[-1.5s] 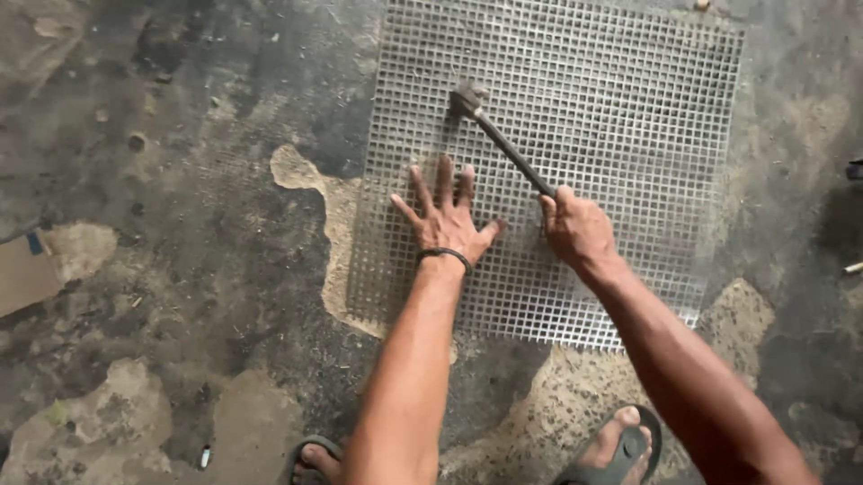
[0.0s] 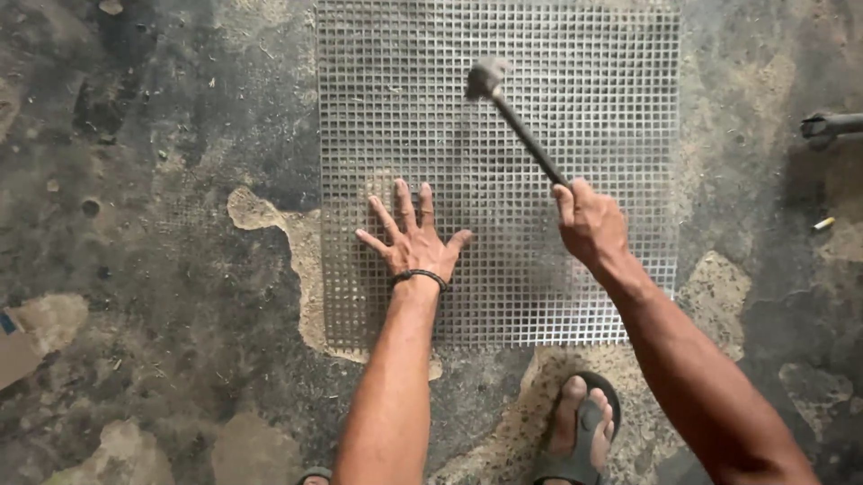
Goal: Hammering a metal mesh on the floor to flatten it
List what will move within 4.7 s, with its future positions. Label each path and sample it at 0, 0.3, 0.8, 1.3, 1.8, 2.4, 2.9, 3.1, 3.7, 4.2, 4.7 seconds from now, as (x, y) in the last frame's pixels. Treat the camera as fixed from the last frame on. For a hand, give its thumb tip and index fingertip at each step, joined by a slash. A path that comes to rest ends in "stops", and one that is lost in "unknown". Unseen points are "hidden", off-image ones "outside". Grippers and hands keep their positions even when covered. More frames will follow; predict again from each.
hammer with black handle: (519, 128) (508, 90) (483, 74) (455, 60) (447, 43) (480, 70) (515, 62) (520, 70) (503, 59) (525, 66) (572, 88)
right hand: (550, 190)/(565, 205) (540, 155)/(553, 172) (520, 135)/(533, 151) (489, 112)/(506, 127) (484, 84)/(493, 99) (526, 137)/(543, 150) (543, 130)/(557, 149) (549, 135)/(560, 151) (533, 115)/(544, 131) (557, 129)/(567, 144) (608, 160)/(613, 173)

